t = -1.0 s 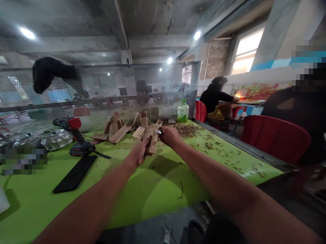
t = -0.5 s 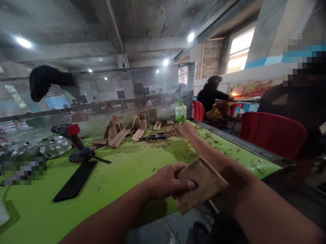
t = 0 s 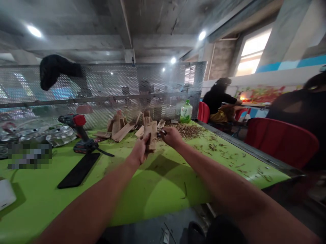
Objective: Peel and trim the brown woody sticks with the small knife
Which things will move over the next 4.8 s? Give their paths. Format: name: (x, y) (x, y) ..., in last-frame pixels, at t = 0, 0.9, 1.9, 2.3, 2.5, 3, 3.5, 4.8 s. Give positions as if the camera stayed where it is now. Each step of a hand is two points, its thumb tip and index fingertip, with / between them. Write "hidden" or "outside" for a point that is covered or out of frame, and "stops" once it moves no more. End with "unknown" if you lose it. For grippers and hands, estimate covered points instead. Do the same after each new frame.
flat brown woody bark piece: (150, 137) (159, 140) (153, 141) (157, 140) (150, 137) (147, 136) hidden (147, 138)
small red-handled knife: (164, 132) (167, 129) (162, 132) (168, 129) (170, 130) (171, 132) (171, 134) (168, 133)
left hand: (150, 132)/(152, 134) (162, 137)/(163, 140) (155, 135)/(154, 137) (159, 136)/(158, 135) (151, 132)/(149, 133) (148, 132)/(146, 132) unknown
right hand: (161, 132)/(161, 136) (170, 129)/(169, 131) (162, 133)/(162, 134) (167, 131)/(165, 132) (166, 132)/(163, 132) (164, 135)/(162, 133) (165, 135)/(167, 131) (162, 138)/(164, 138)

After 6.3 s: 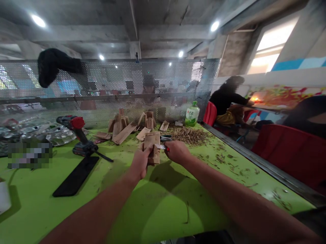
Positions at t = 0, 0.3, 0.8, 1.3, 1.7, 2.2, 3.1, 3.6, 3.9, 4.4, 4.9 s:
flat brown woody bark piece: (152, 148) (154, 149) (170, 159) (153, 148) (157, 151) (161, 153) (152, 146) (150, 146) (150, 145) (155, 146) (150, 145)
small red-handled knife: (165, 148) (166, 146) (191, 132) (164, 147) (170, 144) (186, 132) (163, 148) (178, 136) (166, 146) (165, 147) (184, 133)
left hand: (154, 144)/(152, 144) (156, 144)/(155, 144) (170, 157)/(170, 156) (151, 144)/(153, 146) (156, 145)/(157, 147) (163, 150)/(164, 151) (151, 142)/(151, 144) (150, 144)/(152, 145) (150, 142)/(150, 142) (153, 143)/(153, 144) (151, 144)/(155, 146)
right hand: (166, 149)/(166, 150) (168, 147)/(168, 148) (189, 134)/(188, 136) (166, 149)/(165, 150) (169, 146)/(168, 147) (185, 133)/(184, 135) (165, 148)/(164, 149) (177, 137)/(177, 139) (166, 147)/(165, 149) (165, 149)/(163, 150) (183, 135)/(182, 136)

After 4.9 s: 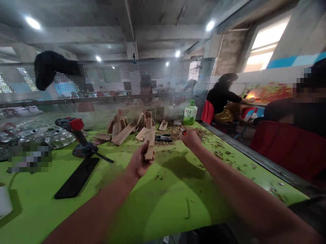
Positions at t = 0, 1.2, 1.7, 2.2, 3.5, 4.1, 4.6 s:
flat brown woody bark piece: (150, 144) (155, 146) (159, 148) (151, 145) (173, 157) (155, 147) (192, 183)
small red-handled knife: (183, 132) (164, 146) (183, 132) (162, 149) (200, 128) (165, 143) (186, 131)
left hand: (151, 143)/(154, 145) (154, 142)/(156, 145) (159, 146)/(161, 148) (150, 141)/(152, 144) (172, 154)/(173, 156) (155, 144)/(155, 146) (188, 173)/(187, 168)
right hand: (182, 134)/(181, 135) (166, 145)/(164, 147) (182, 134)/(181, 134) (163, 149)/(162, 150) (195, 130)/(196, 131) (166, 145)/(166, 146) (186, 135)/(185, 136)

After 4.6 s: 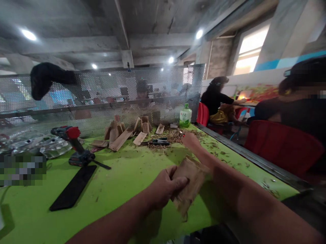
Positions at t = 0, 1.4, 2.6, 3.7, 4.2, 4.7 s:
flat brown woody bark piece: (188, 184) (203, 201) (148, 148) (157, 155) (152, 153) hidden
small red-handled knife: (182, 134) hidden (161, 150) (179, 135) (162, 146) (164, 141)
left hand: (184, 174)/(183, 170) (189, 179)/(184, 172) (146, 145)/(148, 147) (158, 152)/(161, 155) (152, 148)/(153, 150) unknown

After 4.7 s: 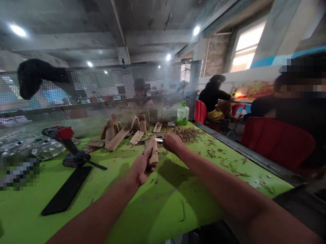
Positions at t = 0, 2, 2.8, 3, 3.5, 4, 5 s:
flat brown woody bark piece: hidden (184, 181) (153, 153) (154, 153) (148, 152) (148, 151) (146, 149)
small red-handled knife: (161, 140) (190, 130) (162, 141) (163, 140) (164, 140) (158, 146) (159, 146)
right hand: (164, 140)/(164, 142) (186, 130)/(186, 132) (163, 143)/(162, 145) (168, 138)/(168, 140) (163, 141)/(162, 143) (159, 147)/(159, 148) (160, 148)/(159, 149)

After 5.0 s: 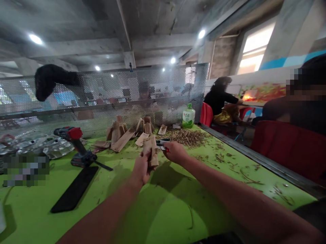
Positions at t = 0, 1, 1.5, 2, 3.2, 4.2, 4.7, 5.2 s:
flat brown woody bark piece: (151, 152) (176, 167) (155, 155) (205, 201) (160, 158) (150, 152) (153, 152) (219, 216)
small red-handled knife: (165, 149) (184, 134) (164, 148) (186, 133) (169, 144) (165, 150) (162, 152) (163, 152)
left hand: (152, 147)/(151, 150) (180, 166)/(176, 164) (159, 150)/(156, 151) (196, 191)/(190, 184) (162, 150)/(161, 155) (150, 148)/(150, 150) (154, 146)/(154, 151) (205, 202)/(201, 192)
right hand: (166, 151)/(165, 152) (183, 136)/(182, 137) (167, 149)/(167, 149) (184, 138)/(184, 139) (171, 147)/(168, 149) (166, 151)/(164, 152) (165, 154)/(165, 154) unknown

